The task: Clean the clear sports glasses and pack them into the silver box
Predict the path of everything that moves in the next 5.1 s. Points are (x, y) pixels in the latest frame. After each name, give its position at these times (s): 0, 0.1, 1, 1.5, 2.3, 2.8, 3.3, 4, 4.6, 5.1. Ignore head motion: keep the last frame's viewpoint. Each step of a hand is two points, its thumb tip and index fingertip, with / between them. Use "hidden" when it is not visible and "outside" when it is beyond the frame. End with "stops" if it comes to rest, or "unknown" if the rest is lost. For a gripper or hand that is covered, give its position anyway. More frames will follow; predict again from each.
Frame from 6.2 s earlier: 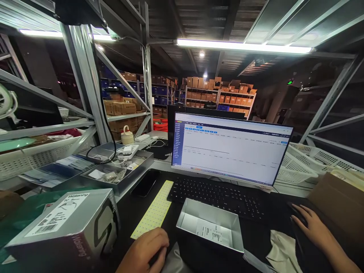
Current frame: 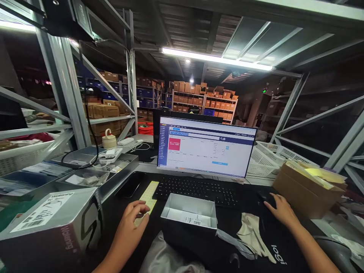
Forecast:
left hand: (148, 212)/(148, 212) (147, 214)/(147, 214) (144, 220)/(143, 222) (146, 215)/(145, 219) (215, 199)/(213, 192) stops

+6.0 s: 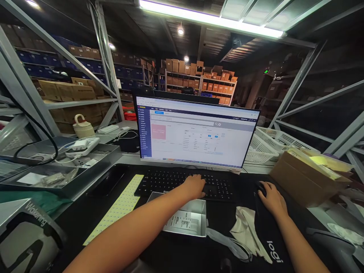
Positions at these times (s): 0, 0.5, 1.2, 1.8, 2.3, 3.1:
left hand: (205, 195)/(202, 186) (205, 195)/(203, 186) (205, 194)/(203, 185) (205, 195)/(202, 185) (204, 194)/(202, 185) (207, 185)/(204, 177)

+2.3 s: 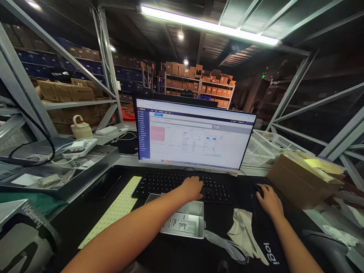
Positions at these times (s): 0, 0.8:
left hand: (202, 197)/(200, 187) (205, 187)/(202, 179)

